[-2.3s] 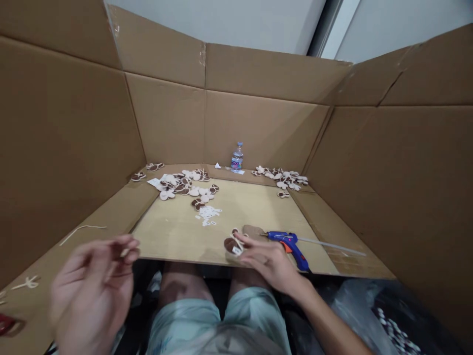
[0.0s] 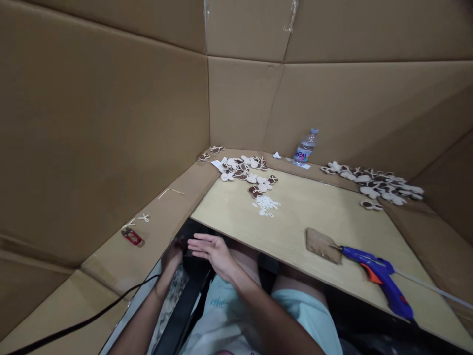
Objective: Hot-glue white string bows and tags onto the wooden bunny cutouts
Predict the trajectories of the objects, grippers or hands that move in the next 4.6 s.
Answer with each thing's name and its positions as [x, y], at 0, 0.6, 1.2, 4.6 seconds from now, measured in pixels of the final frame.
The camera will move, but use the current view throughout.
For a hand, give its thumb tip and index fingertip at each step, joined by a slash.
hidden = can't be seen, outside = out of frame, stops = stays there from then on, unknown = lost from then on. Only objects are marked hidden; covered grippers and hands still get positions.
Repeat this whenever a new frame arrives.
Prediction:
left hand: [184, 231]/[185, 231] [211, 258]/[206, 251] [305, 267]/[293, 248] [309, 207]/[308, 214]
right hand: [195, 243]/[191, 240] [235, 247]/[222, 242] [350, 231]/[315, 220] unknown

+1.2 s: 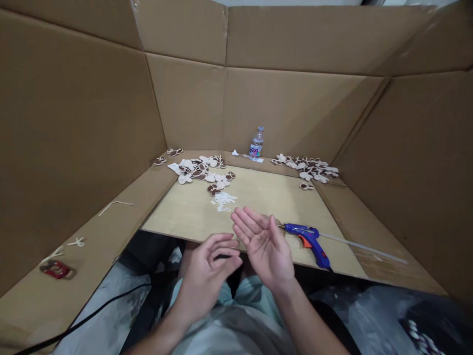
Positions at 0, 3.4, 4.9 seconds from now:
left hand: [240, 256]/[235, 241] [246, 201]/[248, 207] [244, 193]/[243, 197]

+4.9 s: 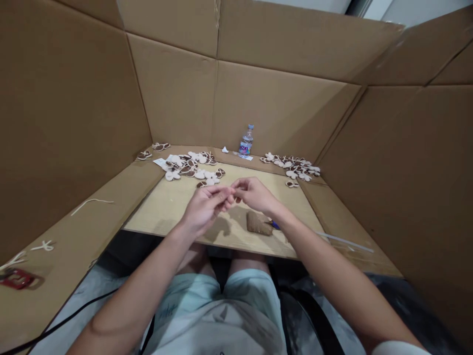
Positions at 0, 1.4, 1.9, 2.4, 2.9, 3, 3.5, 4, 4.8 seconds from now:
left hand: [235, 191]/[234, 195] [180, 245]/[181, 246] [156, 255]/[152, 253] [166, 258]/[165, 257] [247, 280]/[245, 271] [258, 283]/[254, 271] [248, 261]/[249, 261] [244, 257]/[245, 254] [256, 272]/[265, 302]
right hand: [229, 192]/[229, 196] [242, 228]/[240, 226] [231, 248]/[225, 250] [244, 225]/[244, 229] [246, 222]/[245, 224] [246, 222]/[245, 225] [263, 221]/[261, 223] [273, 214]/[273, 215] [281, 213]/[281, 214]

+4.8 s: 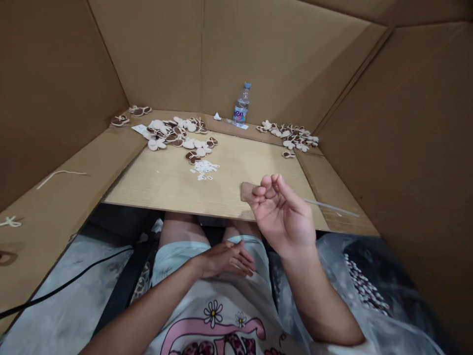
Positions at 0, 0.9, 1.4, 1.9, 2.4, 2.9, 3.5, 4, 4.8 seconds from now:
left hand: [246, 239]/[254, 263] [202, 213]/[248, 227] [214, 241]/[230, 223] [228, 246]/[236, 240] [210, 227]/[214, 233] [222, 231]/[220, 231] [221, 233]/[218, 228] [220, 240]/[225, 238] [219, 237]/[220, 237]
right hand: [276, 178]/[277, 179] [241, 249]/[231, 246] [241, 240]/[237, 243] [229, 240]/[225, 241] [247, 226]/[229, 229] [261, 214]/[242, 218] [220, 252]/[219, 252] [225, 244]/[217, 247] [272, 203]/[232, 210]

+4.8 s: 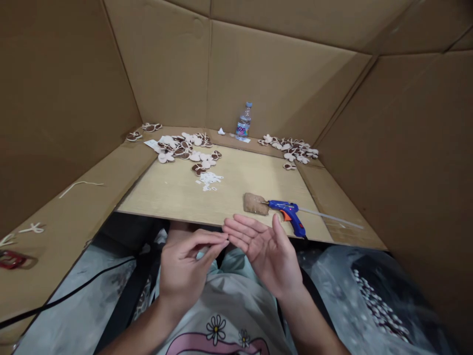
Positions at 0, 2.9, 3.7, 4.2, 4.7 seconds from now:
right hand: [274, 213]/[237, 218] [201, 215]/[201, 217] [203, 230]/[205, 227] [259, 181]/[262, 189] unknown

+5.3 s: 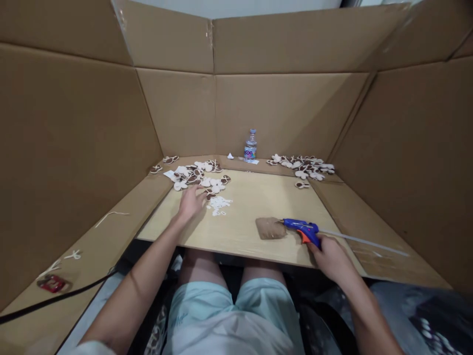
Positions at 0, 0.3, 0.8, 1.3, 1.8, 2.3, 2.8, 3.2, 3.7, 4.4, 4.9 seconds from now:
blue hot glue gun: [305, 230] [315, 223] [325, 217] [311, 217] [286, 228] [278, 230] [281, 230] [293, 225] [308, 232] stops
brown bunny cutout with bow: [206, 193] [207, 186] [220, 217] [235, 230] [234, 225] [233, 227] [233, 227] [232, 226] [205, 207] [205, 214] [222, 223]
small white tag: hidden hidden hidden hidden hidden hidden hidden hidden [224, 232] [220, 249] [233, 244]
left hand: [204, 195]/[204, 190] [214, 186]/[210, 184] [228, 221]/[220, 209] [241, 233]/[229, 235] [237, 233]/[240, 228] [237, 236]/[240, 229] [235, 237]/[238, 229] [234, 235]/[235, 228] [209, 218]/[209, 211] [210, 220]/[214, 214] [223, 231]/[228, 224]
right hand: [309, 241]/[306, 240] [315, 237]/[313, 234] [312, 231]/[319, 229] [303, 230]/[311, 230] [285, 247]/[295, 233] [280, 250]/[286, 233] [285, 250]/[290, 232] [295, 243]/[301, 228] [307, 238]/[315, 236] [228, 254]/[223, 254] [239, 247]/[241, 238]

